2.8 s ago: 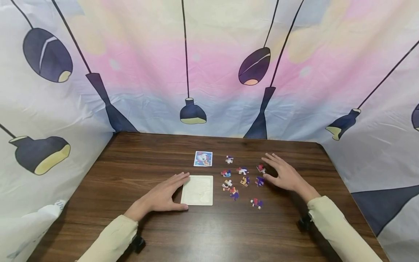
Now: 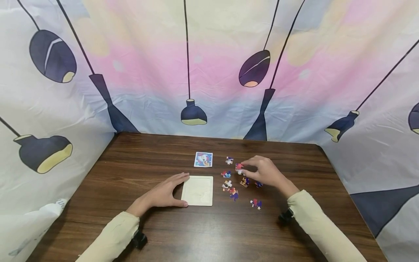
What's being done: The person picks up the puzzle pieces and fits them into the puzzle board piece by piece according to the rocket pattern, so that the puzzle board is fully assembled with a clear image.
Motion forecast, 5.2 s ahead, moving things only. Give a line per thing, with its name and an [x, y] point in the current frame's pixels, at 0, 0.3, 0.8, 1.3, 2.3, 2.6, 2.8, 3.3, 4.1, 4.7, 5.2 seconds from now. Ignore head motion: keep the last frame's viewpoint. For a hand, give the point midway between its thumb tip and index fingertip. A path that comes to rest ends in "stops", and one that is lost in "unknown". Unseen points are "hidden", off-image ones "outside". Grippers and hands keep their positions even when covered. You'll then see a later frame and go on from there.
red puzzle piece: [240, 167] [229, 169] [213, 172] [200, 175] [192, 181] stops
right hand: [236, 168] [226, 170] [209, 174] [196, 177] [188, 182] [186, 183] [186, 182] [197, 175] [234, 167] [241, 171] [240, 169]

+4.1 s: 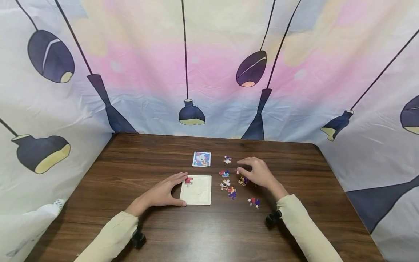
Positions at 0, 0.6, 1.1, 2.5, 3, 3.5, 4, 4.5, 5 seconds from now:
white puzzle piece with red and navy ends: [238, 170] [238, 170] [241, 171] [233, 168] [219, 172] [205, 176] [199, 178] [196, 180] [196, 180]
right hand: [232, 166] [239, 170] [238, 168] [230, 169] [216, 173] [202, 178] [196, 180] [193, 181] [192, 182]

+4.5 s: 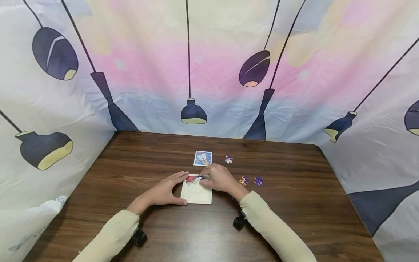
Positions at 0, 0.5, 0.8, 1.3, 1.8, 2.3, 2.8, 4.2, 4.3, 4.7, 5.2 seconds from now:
dark purple puzzle piece: [258, 180] [258, 180] [258, 180] [258, 180] [258, 180] [258, 180] [258, 180] [258, 181] [258, 180] [251, 176] [238, 174]
right hand: [194, 180] [193, 181] [194, 182] [193, 181] [208, 175] [235, 174] [256, 178] [255, 181] [254, 180] [248, 176] [234, 175]

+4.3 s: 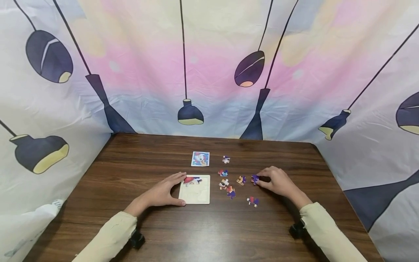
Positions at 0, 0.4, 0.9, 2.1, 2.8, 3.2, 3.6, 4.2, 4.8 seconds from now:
dark purple puzzle piece: [255, 179] [248, 175] [235, 174] [210, 178] [204, 179] stops
right hand: [252, 179] [245, 175] [231, 175] [206, 179] [199, 180] [199, 181] [198, 181] [198, 181] [202, 176]

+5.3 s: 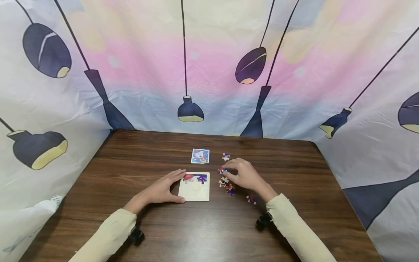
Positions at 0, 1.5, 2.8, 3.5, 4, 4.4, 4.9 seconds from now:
right hand: [217, 171] [240, 172] [221, 158] stops

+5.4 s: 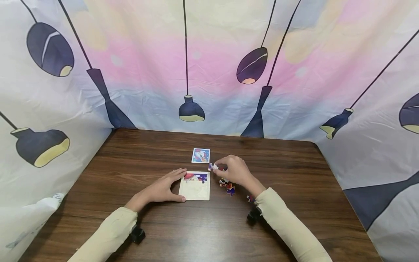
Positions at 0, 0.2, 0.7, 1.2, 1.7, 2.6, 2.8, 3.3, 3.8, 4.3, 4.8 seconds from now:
purple and white puzzle piece: [213, 167] [207, 171] [193, 178] [188, 182] stops
right hand: [209, 168] [202, 173] [188, 180] [183, 184] [182, 185] [182, 185] [184, 183] [204, 176] [219, 179] stops

